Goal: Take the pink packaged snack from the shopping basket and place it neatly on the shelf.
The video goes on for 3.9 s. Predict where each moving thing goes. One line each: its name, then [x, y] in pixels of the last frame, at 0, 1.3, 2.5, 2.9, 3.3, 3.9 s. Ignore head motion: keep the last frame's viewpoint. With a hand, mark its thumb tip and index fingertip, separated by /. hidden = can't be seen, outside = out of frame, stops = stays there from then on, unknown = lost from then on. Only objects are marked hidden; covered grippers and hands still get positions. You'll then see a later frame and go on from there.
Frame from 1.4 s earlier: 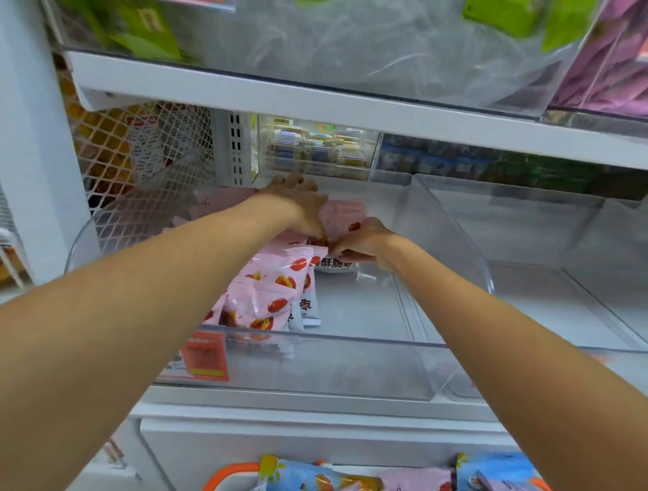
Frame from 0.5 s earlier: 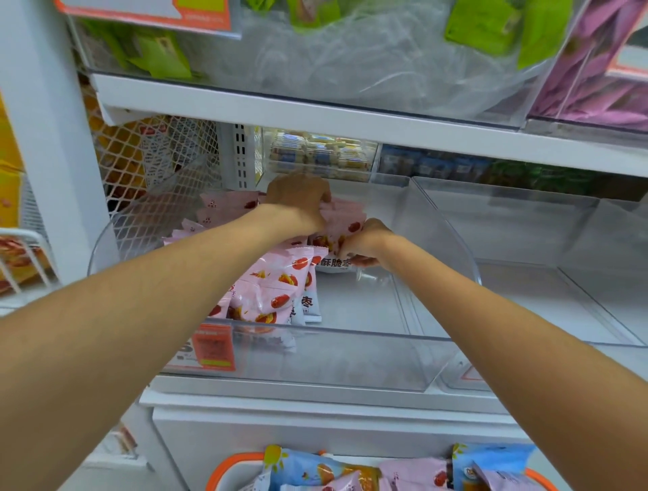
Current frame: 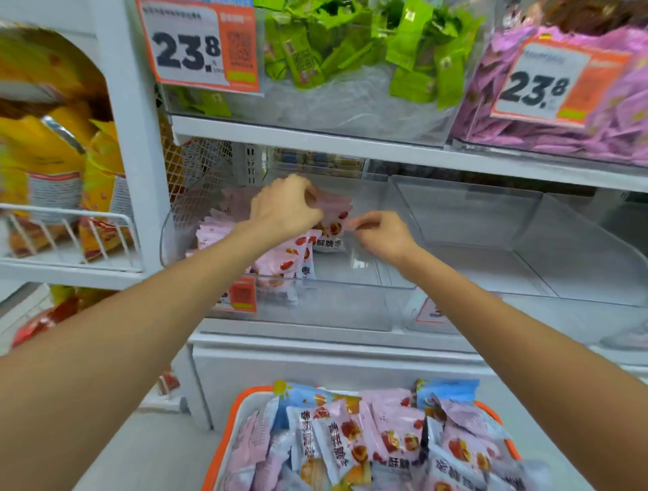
left hand: [320, 207]/[324, 195] outside outside outside/[290, 462] outside [305, 475]/[301, 487]
right hand: [360, 230]/[346, 226] outside [390, 468]/[403, 441] outside/[370, 457] outside/[337, 474] [346, 451]/[379, 446]

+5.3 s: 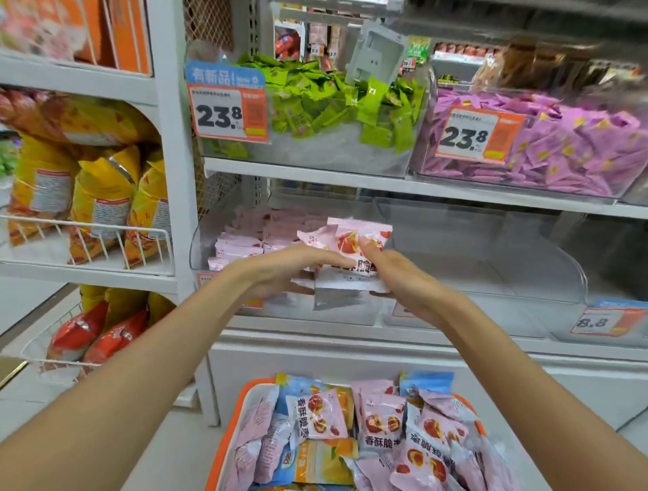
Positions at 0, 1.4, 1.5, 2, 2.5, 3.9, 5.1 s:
bunch of pink snack packets: [349, 253] [323, 266] [323, 266] [321, 263] stops
bunch of pink snack packets: hidden hidden hidden hidden hidden [268, 441] [266, 421]
left hand: [358, 267]/[356, 270] [319, 264]/[320, 226] [318, 265]/[319, 221] [316, 261]/[315, 224] [310, 254]/[310, 235] [263, 456]/[246, 434] [272, 436]/[256, 428]
right hand: [355, 231]/[353, 247] [329, 266]/[328, 258] [330, 269]/[324, 258] [319, 263]/[340, 236] [317, 266]/[328, 237] outside/[315, 487] [314, 416]/[339, 388]

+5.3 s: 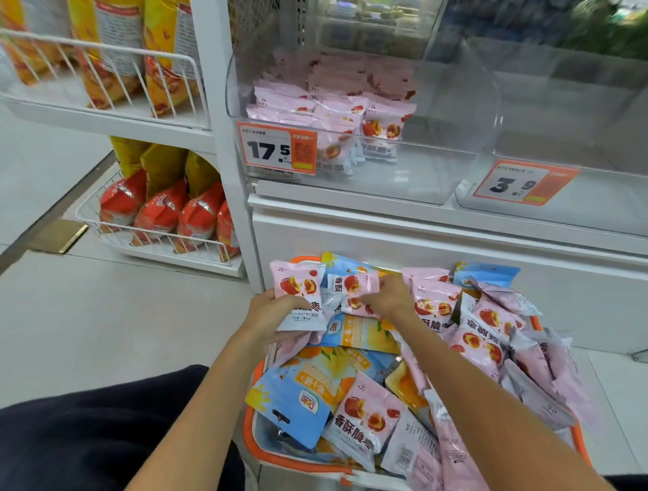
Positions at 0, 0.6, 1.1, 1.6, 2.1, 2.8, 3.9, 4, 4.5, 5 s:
bunch of pink snack packets: [299, 295] [338, 291] [269, 271] [361, 277] [389, 242] [409, 84] [384, 153] [387, 153] [387, 156] [382, 156]
left hand: [311, 307]/[304, 297] [339, 276]/[344, 286] [262, 266]/[265, 271] [361, 277]/[360, 284] [367, 237]/[388, 254] [412, 83]/[391, 65] [378, 137]/[391, 96] [381, 138]/[395, 90] [379, 138]/[390, 89] [382, 143]/[387, 84]
right hand: [354, 296]/[368, 296] [340, 274]/[340, 257] [325, 300]/[340, 311] [405, 284]/[378, 270] [394, 240]/[388, 229] [405, 80]/[407, 65] [399, 138]/[395, 137] [412, 102]/[406, 103] [397, 88]/[392, 93] [391, 153]/[399, 138]

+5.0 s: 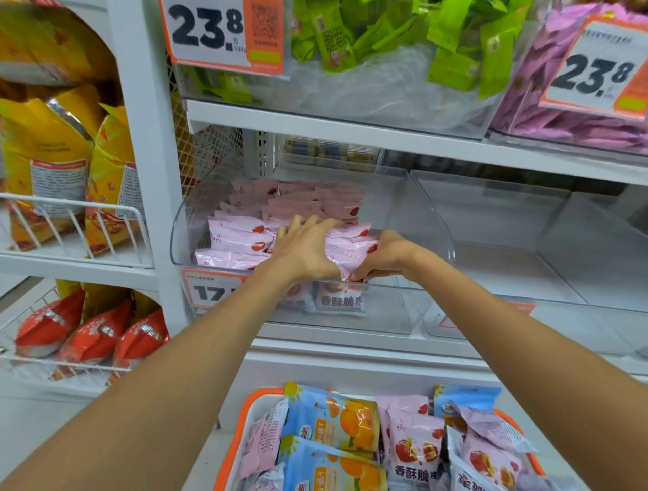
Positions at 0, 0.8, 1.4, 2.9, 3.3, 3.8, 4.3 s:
left hand: [342, 272]/[342, 216] [335, 260]/[341, 248] outside outside outside outside outside
right hand: [352, 281]/[358, 260] [388, 273]/[385, 249] outside outside outside outside outside

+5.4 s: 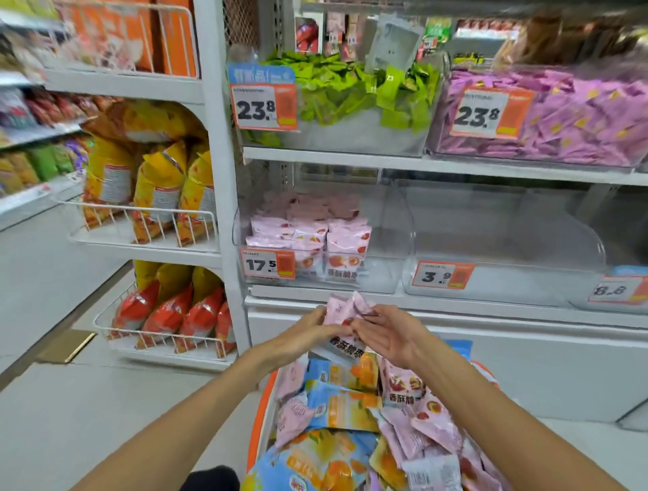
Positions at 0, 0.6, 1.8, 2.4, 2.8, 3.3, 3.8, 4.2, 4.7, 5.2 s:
pink jujube snack packet: [342, 329] [355, 217] [347, 258] stops
pink snack packet with barcode: [356, 312] [361, 214] hidden hidden hidden hidden hidden hidden hidden hidden
pair of pink snack packets: [293, 417] [293, 417] [293, 417] [293, 417] [293, 417] [293, 417] [293, 417] [293, 417] [292, 417] [330, 381]
left hand: [358, 327]/[349, 315] [345, 226]/[343, 214] [341, 247]/[340, 240] [339, 249]/[332, 247] [342, 247]/[340, 239] [339, 244]/[337, 242] [333, 247]/[340, 240] [292, 369]/[305, 367] [292, 388]/[290, 364] [273, 359]/[278, 356]
right hand: [364, 309]/[357, 318] [353, 220]/[369, 197] [344, 232]/[359, 247] [352, 235]/[362, 234] [349, 233]/[361, 239] [343, 249]/[353, 258] [367, 249]/[368, 245] [363, 381]/[355, 386] [315, 415]/[295, 395] [343, 372]/[351, 374]

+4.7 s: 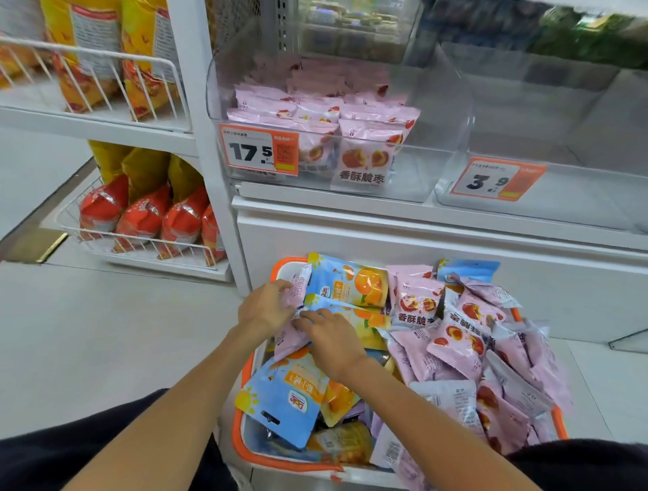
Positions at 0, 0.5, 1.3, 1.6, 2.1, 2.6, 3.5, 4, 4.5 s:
pair of pink snack packets: [291, 336] [338, 304] [385, 287] [373, 283] [388, 213] [383, 69] [311, 90] [284, 98] [320, 87]
left hand: [291, 307]/[289, 280] [269, 276]/[276, 272] [357, 245]/[346, 257] [357, 233]/[345, 262] [378, 222]/[374, 205] [329, 81]/[329, 83] [295, 114]/[291, 112] [249, 63]/[274, 48] [264, 105]/[275, 96]
right hand: [316, 335]/[295, 315] [354, 295]/[363, 297] [401, 264]/[419, 278] [383, 255]/[372, 256] [401, 190]/[403, 185] [386, 69]/[379, 72] [314, 82]/[314, 93] [281, 90]/[282, 94] [313, 78]/[338, 90]

